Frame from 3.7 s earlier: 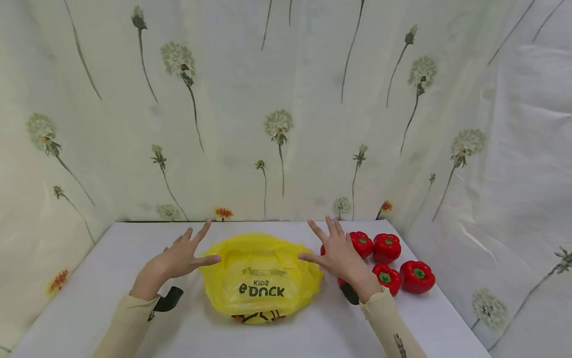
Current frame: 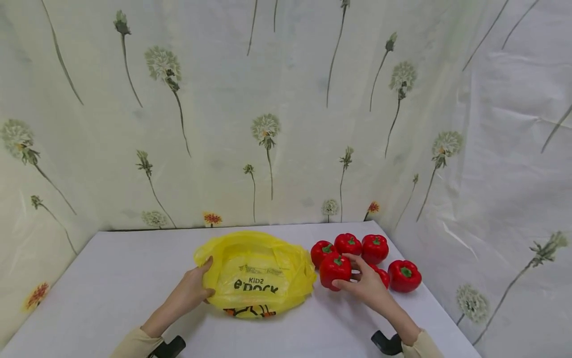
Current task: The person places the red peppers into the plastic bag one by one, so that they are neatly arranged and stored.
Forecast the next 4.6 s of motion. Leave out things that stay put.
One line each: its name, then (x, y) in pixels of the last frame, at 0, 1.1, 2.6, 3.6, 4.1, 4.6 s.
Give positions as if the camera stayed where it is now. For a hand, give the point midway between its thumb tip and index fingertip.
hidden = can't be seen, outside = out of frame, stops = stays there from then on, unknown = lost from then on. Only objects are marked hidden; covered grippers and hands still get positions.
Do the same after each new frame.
yellow plastic bag: (256, 274) (258, 276) (260, 276) (263, 292) (258, 284) (260, 285)
red bell pepper: (335, 271) (316, 248) (304, 249) (296, 254) stops
left hand: (227, 271) (231, 275) (233, 276) (235, 294) (235, 280) (231, 284)
right hand: (347, 264) (328, 242) (315, 242) (309, 247) stops

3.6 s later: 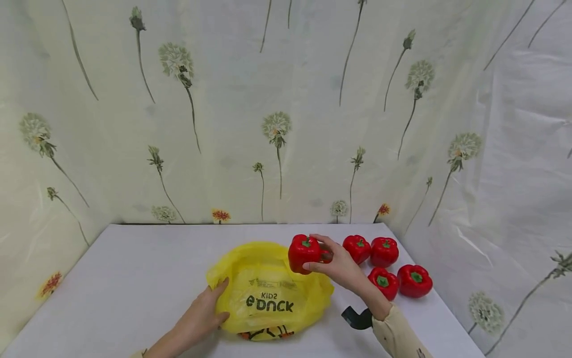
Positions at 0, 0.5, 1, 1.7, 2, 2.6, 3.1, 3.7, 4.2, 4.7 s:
red bell pepper: (305, 255) (304, 255) (302, 258) (296, 258) (287, 249) (274, 240) (261, 241) (252, 258) (250, 265) (249, 264)
left hand: (243, 292) (242, 278) (238, 282) (244, 282) (242, 286) (244, 289) stops
right hand: (317, 248) (316, 249) (315, 251) (308, 251) (299, 243) (287, 234) (275, 234) (266, 252) (263, 257) (262, 257)

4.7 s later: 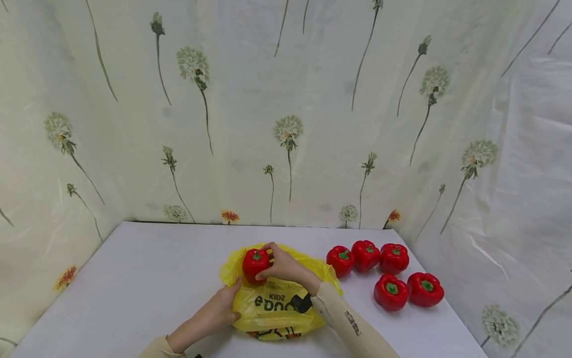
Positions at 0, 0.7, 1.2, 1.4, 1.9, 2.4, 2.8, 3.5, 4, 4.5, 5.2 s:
right hand: (270, 259) (273, 259) (276, 259) (277, 259) (284, 259) (299, 258) (313, 260) (332, 251) (341, 248) (351, 244) (352, 249)

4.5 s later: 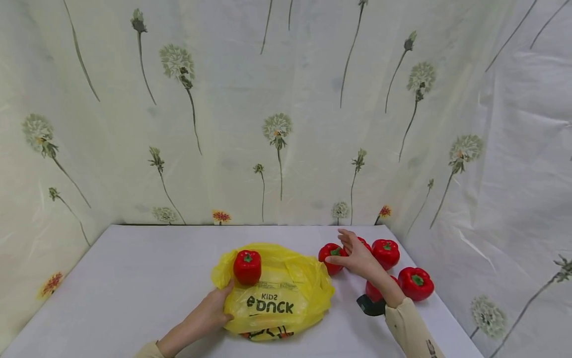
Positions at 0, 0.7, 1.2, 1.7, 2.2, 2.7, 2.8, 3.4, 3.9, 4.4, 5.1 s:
red bell pepper: (332, 259) (332, 259) (333, 258) (332, 258) (332, 259) (333, 258) (333, 258) (332, 254) (334, 249) (330, 248) (326, 249)
right hand: (342, 242) (344, 246) (343, 250) (343, 255) (343, 256) unknown

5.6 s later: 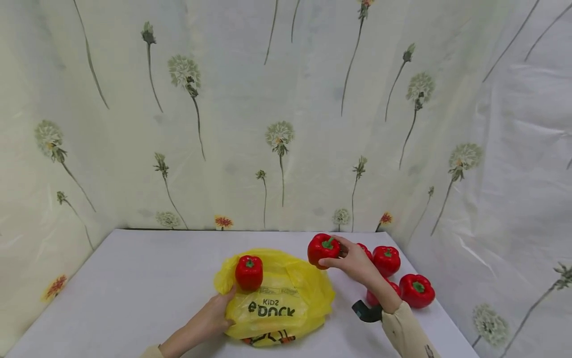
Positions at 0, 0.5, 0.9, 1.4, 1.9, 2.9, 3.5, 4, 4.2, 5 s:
red bell pepper: (324, 251) (313, 243) (302, 241) (286, 243) (283, 248) (280, 264) (283, 270) (277, 272) stops
right hand: (335, 245) (324, 238) (311, 236) (297, 239) (294, 243) (291, 257) (294, 264) (288, 265) (289, 265) (295, 266)

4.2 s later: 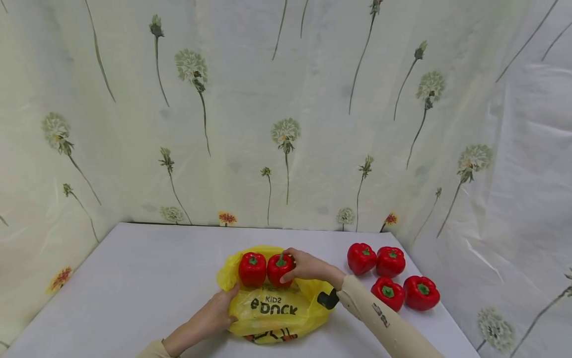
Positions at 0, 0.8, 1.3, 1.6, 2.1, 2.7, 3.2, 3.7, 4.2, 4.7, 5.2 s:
right hand: (292, 264) (299, 265) (319, 272) (327, 285) (340, 284) (349, 273) (369, 260) (382, 258) (396, 268) (397, 277) (394, 288)

